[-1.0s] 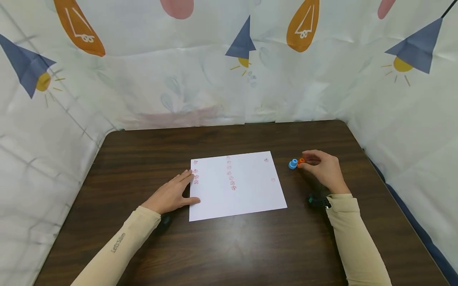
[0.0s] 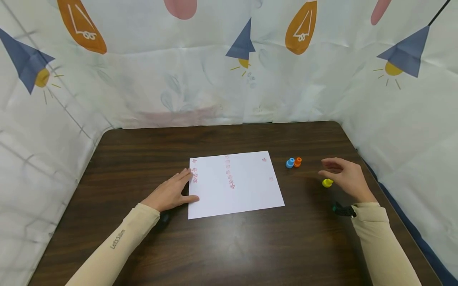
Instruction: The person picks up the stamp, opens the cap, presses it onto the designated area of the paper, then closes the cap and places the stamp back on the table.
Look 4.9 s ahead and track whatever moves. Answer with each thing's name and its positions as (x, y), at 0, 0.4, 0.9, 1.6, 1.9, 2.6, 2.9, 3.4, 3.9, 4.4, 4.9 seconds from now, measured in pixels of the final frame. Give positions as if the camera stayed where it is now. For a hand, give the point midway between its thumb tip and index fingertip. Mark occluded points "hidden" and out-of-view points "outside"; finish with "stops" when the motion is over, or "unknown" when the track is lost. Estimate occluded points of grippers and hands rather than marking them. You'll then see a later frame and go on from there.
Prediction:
yellow stamp: (328, 183) (328, 183) (329, 181) (328, 181) (327, 181) (318, 169) (309, 165) (293, 158) (284, 157) (282, 158) (277, 160)
yellow stamp cap: (326, 184) (326, 184) (325, 184) (324, 184) (324, 183) (314, 172) (305, 168) (289, 161) (279, 160) (277, 161) (273, 163)
right hand: (317, 169) (320, 174) (320, 179) (324, 182) (323, 181) (313, 170) (304, 165) (288, 159) (278, 158) (276, 158) (270, 162)

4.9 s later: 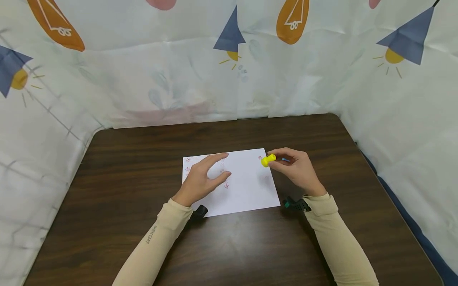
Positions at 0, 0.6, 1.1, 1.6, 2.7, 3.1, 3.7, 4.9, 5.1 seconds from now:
yellow stamp: (270, 159) (257, 166) (249, 170) (249, 169) (249, 169) (249, 170) (250, 168) (269, 169) (271, 171)
yellow stamp cap: (265, 162) (252, 169) (244, 173) (243, 173) (243, 173) (242, 173) (242, 174) (223, 178) (221, 180)
left hand: (221, 166) (236, 169) (237, 173) (237, 175) (236, 177) (236, 177) (236, 177) (216, 181) (214, 182)
right hand: (263, 160) (250, 167) (242, 173) (242, 172) (242, 171) (242, 171) (244, 169) (263, 170) (265, 172)

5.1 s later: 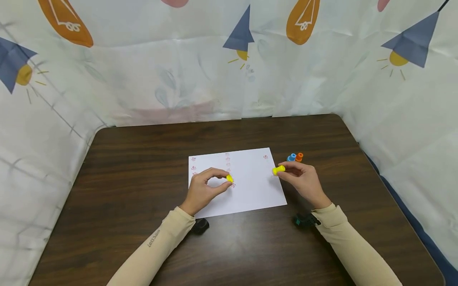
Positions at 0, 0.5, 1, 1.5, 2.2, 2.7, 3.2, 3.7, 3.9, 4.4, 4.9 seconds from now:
yellow stamp: (278, 170) (281, 171) (280, 176) (278, 177) (276, 179) (275, 179) (275, 179) (276, 180) (277, 177) (277, 171) (270, 164)
right hand: (273, 171) (275, 173) (274, 177) (271, 179) (270, 181) (270, 182) (270, 183) (270, 183) (270, 180) (270, 174) (264, 168)

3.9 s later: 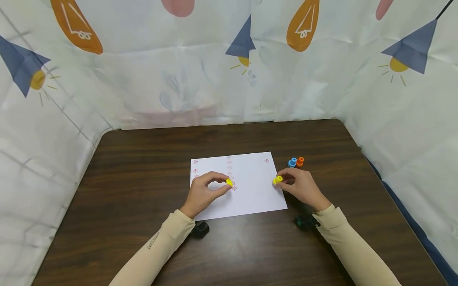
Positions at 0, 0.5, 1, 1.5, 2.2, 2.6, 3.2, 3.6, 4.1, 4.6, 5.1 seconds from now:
yellow stamp: (278, 180) (277, 175) (271, 167) (260, 165) (248, 170) (245, 174) (242, 176) (242, 177) (241, 177) (251, 173) (270, 171)
yellow stamp cap: (229, 182) (230, 179) (231, 177) (230, 176) (233, 178) (233, 178) (234, 179) (236, 179) (236, 180) (245, 177) (264, 174)
left hand: (223, 185) (223, 181) (224, 179) (224, 179) (226, 180) (227, 181) (229, 182) (229, 182) (229, 183) (224, 183) (206, 179)
right hand: (271, 183) (271, 178) (264, 171) (253, 168) (241, 172) (237, 176) (235, 179) (234, 180) (234, 181) (243, 176) (263, 173)

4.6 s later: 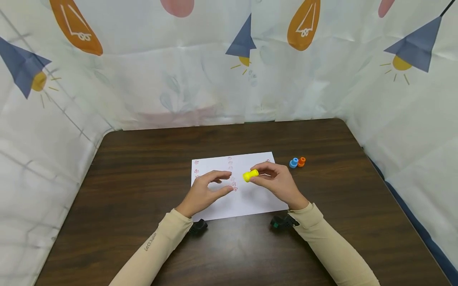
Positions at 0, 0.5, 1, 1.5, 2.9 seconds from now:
yellow stamp: (252, 174) (270, 171) (292, 168) (306, 164) (310, 163)
yellow stamp cap: (246, 177) (265, 174) (286, 170) (301, 166) (307, 166)
left hand: (224, 183) (206, 180) (194, 183) (189, 188) unknown
right hand: (244, 177) (264, 173) (286, 169) (301, 165) (306, 164)

